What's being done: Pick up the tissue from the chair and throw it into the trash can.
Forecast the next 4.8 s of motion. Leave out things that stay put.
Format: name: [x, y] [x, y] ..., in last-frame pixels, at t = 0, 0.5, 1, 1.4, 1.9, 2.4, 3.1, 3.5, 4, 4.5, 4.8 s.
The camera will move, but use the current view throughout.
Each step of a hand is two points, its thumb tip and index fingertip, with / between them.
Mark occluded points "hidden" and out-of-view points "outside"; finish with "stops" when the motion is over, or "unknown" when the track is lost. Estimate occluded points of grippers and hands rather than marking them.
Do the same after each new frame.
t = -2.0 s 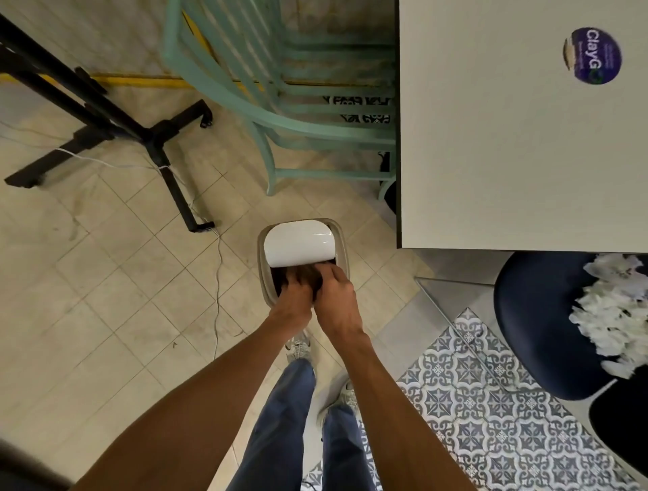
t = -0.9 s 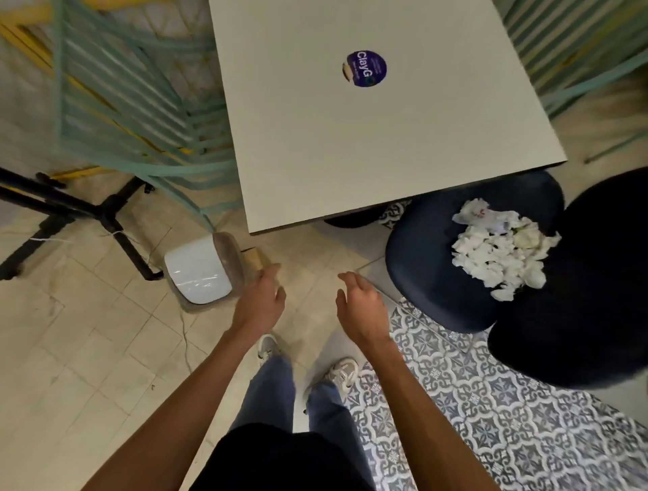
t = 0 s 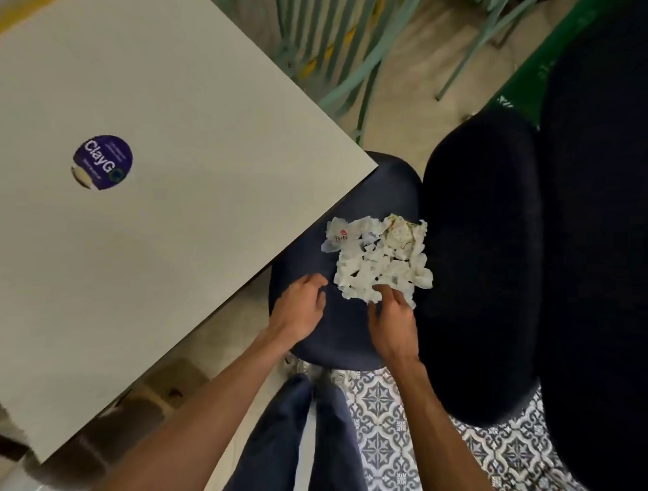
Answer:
white trash can swing lid: outside outside outside outside outside outside outside outside [26, 475] [41, 460] outside
crumpled tissue with red print: [340, 234] [344, 232] [340, 247] [339, 252] [305, 299] [173, 433] outside outside [79, 480] hidden hidden
crumpled white tissue: hidden hidden [370, 238] [356, 260] [312, 312] [177, 470] outside outside outside hidden hidden
left hand: [321, 293]/[326, 284] [359, 238]/[346, 214] [330, 234]/[337, 233] [333, 237]/[345, 232] [291, 287]/[294, 295] [130, 468]/[142, 455] outside outside outside outside outside
right hand: [373, 304]/[376, 289] [371, 234]/[372, 217] [371, 237]/[373, 232] [344, 259]/[347, 240] [300, 314]/[312, 305] [176, 481]/[171, 471] outside outside outside outside outside

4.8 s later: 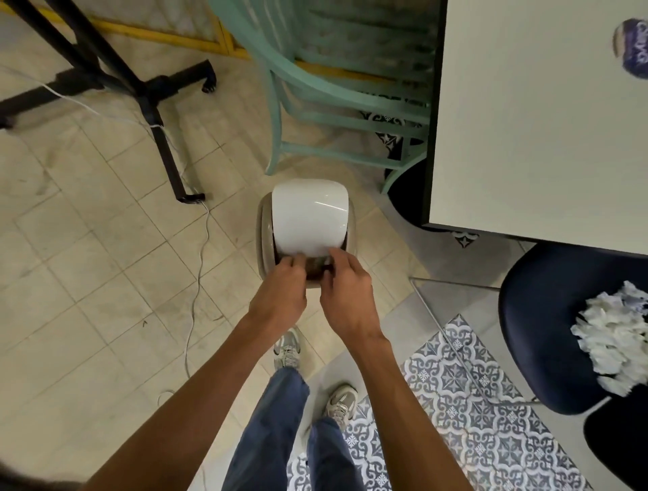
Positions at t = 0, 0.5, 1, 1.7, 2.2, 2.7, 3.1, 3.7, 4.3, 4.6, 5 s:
white trash can swing lid: [310, 217] [302, 236] stops
crumpled white tissue: hidden hidden hidden hidden [630, 343] outside outside outside outside [647, 333] [626, 387]
left hand: [298, 282]/[305, 258] [389, 289]/[389, 272] [576, 343]/[576, 333] outside [627, 315]/[627, 314] outside outside outside outside outside [624, 392]/[638, 369]
right hand: [333, 273]/[329, 251] [440, 303]/[443, 286] [610, 376]/[606, 363] outside [628, 350]/[630, 342] outside outside outside outside outside outside

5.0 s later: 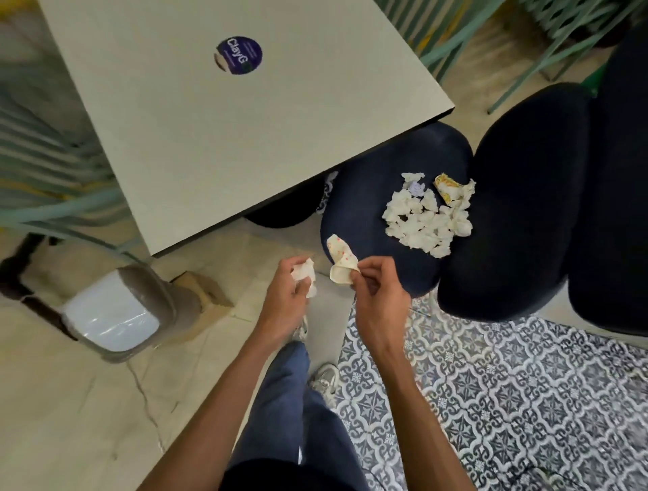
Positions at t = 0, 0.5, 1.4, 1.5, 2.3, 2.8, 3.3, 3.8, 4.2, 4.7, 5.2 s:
white trash can swing lid: [109, 314] [109, 314] [105, 295] [109, 295] [113, 296] [99, 313] [110, 317] stops
crumpled white tissue: [305, 274] [117, 365] [60, 374] [69, 363] [127, 328] hidden hidden hidden hidden hidden hidden
dotted cream tissue: [341, 260] [162, 338] [122, 325] [125, 321] hidden hidden hidden hidden hidden hidden hidden
crumpled white tissue: [462, 226] [462, 226] [462, 226] [462, 226] [462, 226] [462, 226] [462, 226] [462, 226] [462, 226] [459, 223] [441, 195]
left hand: [304, 279]/[305, 258] [129, 364]/[112, 359] [69, 379]/[53, 374] [75, 369]/[63, 362] [124, 341]/[114, 312] [137, 346]/[132, 326] [287, 289]/[284, 265] [392, 213]/[397, 204] [417, 199]/[423, 196] [417, 211]/[421, 207] [447, 177]/[450, 186]
right hand: [356, 274]/[363, 268] [170, 351]/[167, 341] [114, 324]/[113, 321] [120, 321]/[119, 320] [146, 315]/[139, 309] [214, 320]/[220, 304] [361, 283]/[367, 272] [447, 231]/[454, 226] [471, 224]/[476, 220] [467, 227]/[463, 223] [443, 199]/[443, 198]

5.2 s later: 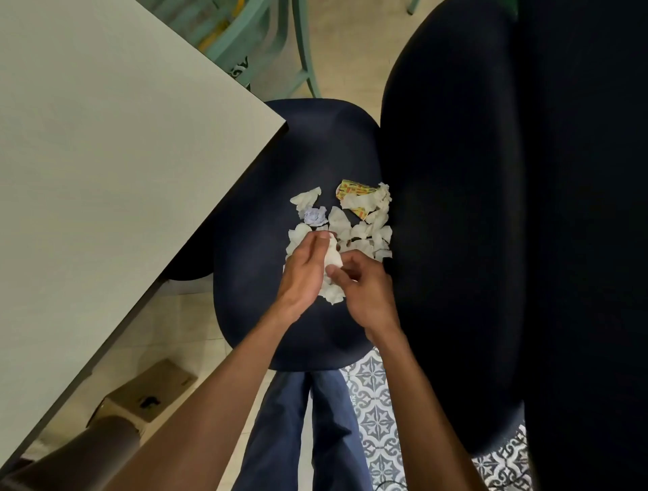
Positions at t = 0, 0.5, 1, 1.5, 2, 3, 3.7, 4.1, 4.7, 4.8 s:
crumpled white tissue: [331, 253] [278, 252] [259, 274] [192, 391] outside outside outside outside hidden hidden
crumpled white tissue: [382, 194] [374, 191] [364, 201] [236, 361] outside outside outside outside hidden hidden
left hand: [323, 234]/[336, 238] [279, 248]/[292, 247] [273, 263]/[275, 265] [196, 377]/[216, 357] outside outside outside outside outside outside
right hand: [330, 266]/[330, 264] [374, 205]/[372, 182] [373, 205]/[368, 198] [231, 351]/[218, 335] outside outside outside outside outside outside

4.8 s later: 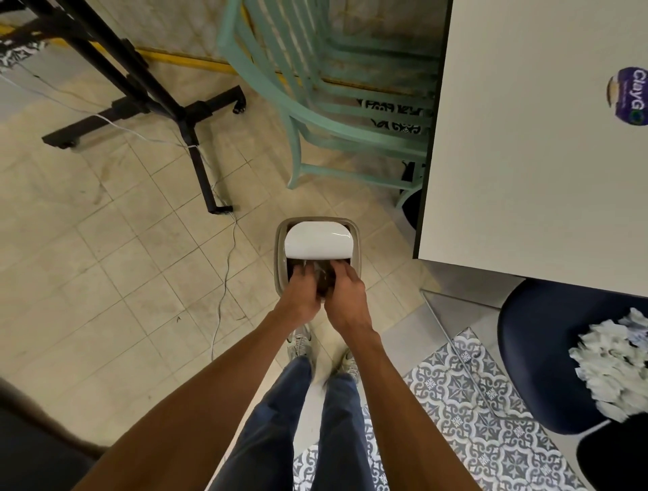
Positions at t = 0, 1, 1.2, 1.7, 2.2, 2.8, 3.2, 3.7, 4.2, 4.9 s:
white trash can swing lid: [319, 241] [303, 261] stops
crumpled white tissue: hidden hidden hidden hidden [639, 396] [592, 385] outside [633, 376] [600, 379] [608, 366]
crumpled white tissue: hidden hidden hidden hidden hidden [613, 402] [605, 397] [596, 390] [586, 387] [619, 385]
left hand: [317, 293]/[309, 261] [439, 366]/[440, 337] [531, 402]/[534, 372] outside [639, 391]/[641, 388] [603, 380]/[607, 378] outside [647, 376]/[633, 388] [607, 380]/[604, 378] [613, 371]/[619, 361]
right hand: [332, 286]/[330, 258] [509, 394]/[518, 366] [596, 437]/[601, 412] outside [642, 412]/[643, 404] [585, 405]/[589, 398] outside [597, 400]/[600, 391] [577, 409]/[580, 396] [619, 396]/[627, 385]

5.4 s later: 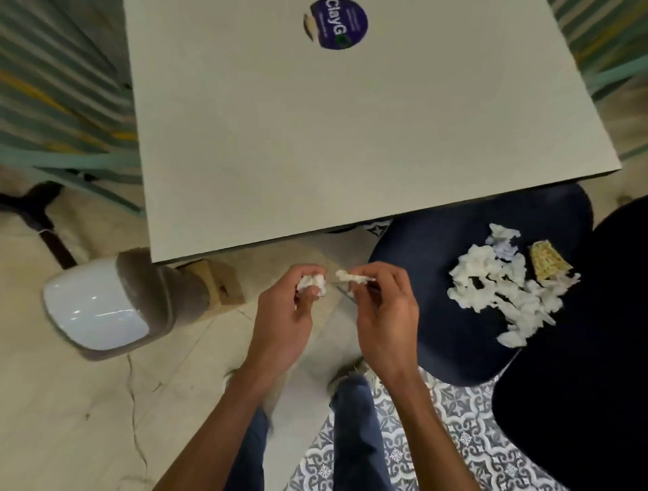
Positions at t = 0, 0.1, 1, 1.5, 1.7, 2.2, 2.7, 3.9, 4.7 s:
white trash can swing lid: [93, 304] [93, 304] [119, 282] [118, 274] [111, 276] [103, 305] [103, 305] hidden hidden
crumpled white tissue: [312, 284] [262, 289] [112, 323] hidden hidden hidden hidden hidden hidden
crumpled white tissue: [352, 277] [311, 282] [102, 330] [91, 313] hidden hidden hidden hidden hidden
crumpled white tissue: [511, 338] [511, 338] [511, 338] [511, 338] [511, 338] [511, 338] [511, 338] [484, 338] [528, 337]
crumpled white tissue: [508, 309] [508, 309] [508, 309] [508, 309] [508, 309] [508, 309] [508, 309] [502, 300] [525, 309]
left hand: [316, 288]/[325, 274] [267, 294]/[271, 278] [102, 344]/[102, 323] [114, 350]/[108, 314] [105, 352]/[98, 317] [181, 341]/[180, 313] [391, 337]/[396, 325] [483, 309]/[507, 304] [526, 296]/[536, 302]
right hand: [363, 286]/[354, 275] [318, 290]/[306, 278] [107, 334]/[91, 326] [102, 336]/[88, 309] [104, 339]/[92, 312] [232, 333]/[237, 316] [443, 345]/[444, 331] [487, 350]/[488, 344] [539, 351]/[541, 342]

